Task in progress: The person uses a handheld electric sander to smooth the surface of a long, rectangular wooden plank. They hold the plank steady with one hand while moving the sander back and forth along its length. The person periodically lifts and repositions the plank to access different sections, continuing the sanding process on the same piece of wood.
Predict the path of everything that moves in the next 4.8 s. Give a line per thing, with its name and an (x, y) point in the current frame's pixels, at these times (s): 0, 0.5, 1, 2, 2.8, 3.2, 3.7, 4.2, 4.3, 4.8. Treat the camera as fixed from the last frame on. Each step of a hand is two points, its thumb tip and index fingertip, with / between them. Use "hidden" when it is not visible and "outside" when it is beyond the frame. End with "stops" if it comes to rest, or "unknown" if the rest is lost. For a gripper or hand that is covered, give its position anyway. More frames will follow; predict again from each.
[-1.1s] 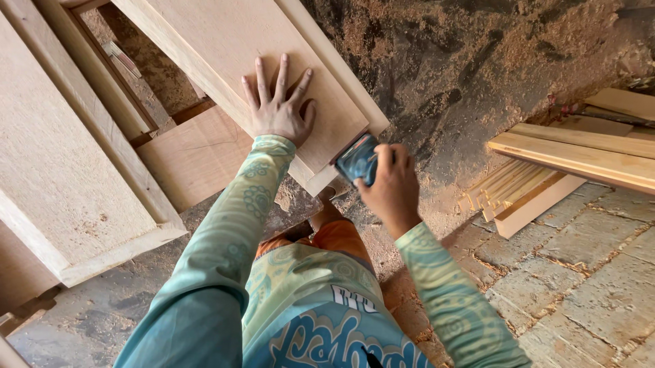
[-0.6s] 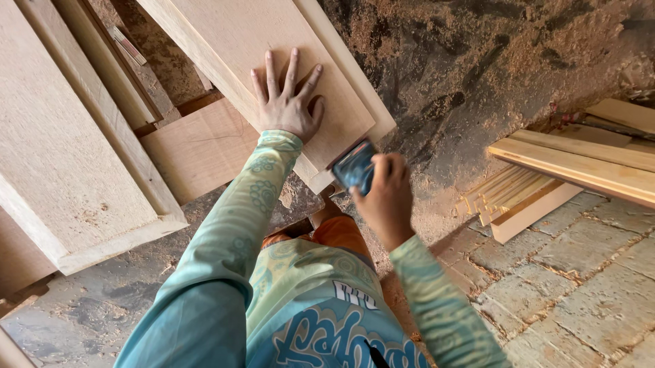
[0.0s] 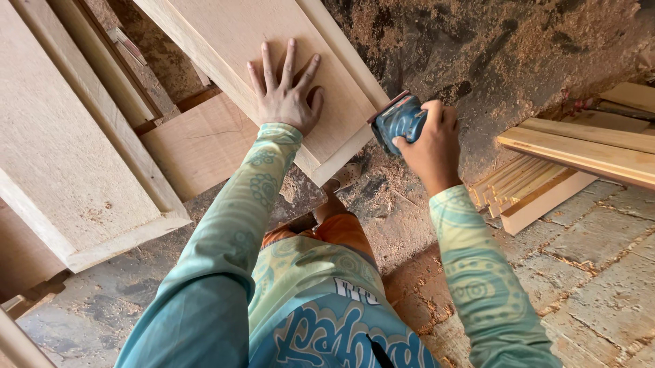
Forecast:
blue handheld electric sander: (399, 123) (336, 176) (402, 118) (410, 107) (448, 134) (446, 127) (445, 111) (444, 136) (442, 144) (429, 140)
long raised wooden panel: (258, 49) (258, 41) (253, 43) (244, 36) (201, 1) outside outside (118, 121) (103, 99) (107, 23)
left hand: (321, 92)/(317, 55) (321, 91)/(317, 54) (320, 91)/(316, 55) (317, 87)/(311, 51) (204, 61)/(177, 77) (162, 27)/(178, 54) (93, 1)/(109, 37) (100, 31)/(83, 39) (89, 8)/(72, 19) outside
right hand: (397, 142)/(422, 113) (334, 197)/(354, 170) (398, 141)/(426, 110) (408, 119)/(439, 90) (451, 137)/(475, 124) (449, 125)/(472, 117) (450, 115)/(472, 103) (446, 139)/(471, 131) (444, 144)/(469, 137) (432, 146)/(457, 135)

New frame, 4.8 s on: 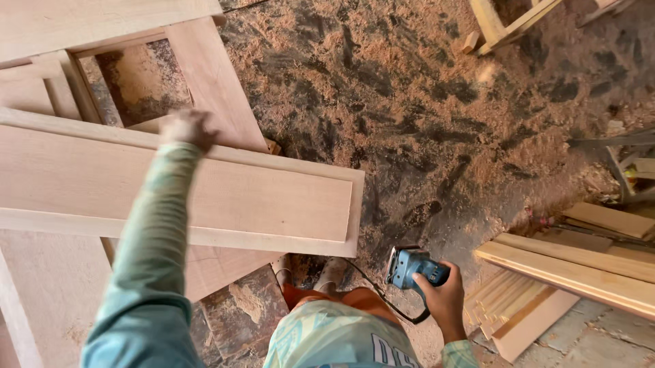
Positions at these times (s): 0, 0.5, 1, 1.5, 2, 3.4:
blue handheld electric sander: (414, 269) (429, 253) (417, 234) (418, 240) (417, 246) (267, 296)
long raised wooden panel: (154, 187) (186, 218) (216, 235) (188, 198) (229, 143) (205, 150)
left hand: (222, 136)/(212, 120) (339, 209)/(319, 197) (247, 293)/(257, 292) (224, 275)/(238, 279) (228, 209)/(223, 221) (292, 226)/(296, 204)
right hand: (416, 276)/(440, 264) (433, 256)/(452, 241) (421, 238)/(432, 213) (421, 246)/(439, 226) (419, 256)/(439, 239) (265, 311)/(279, 292)

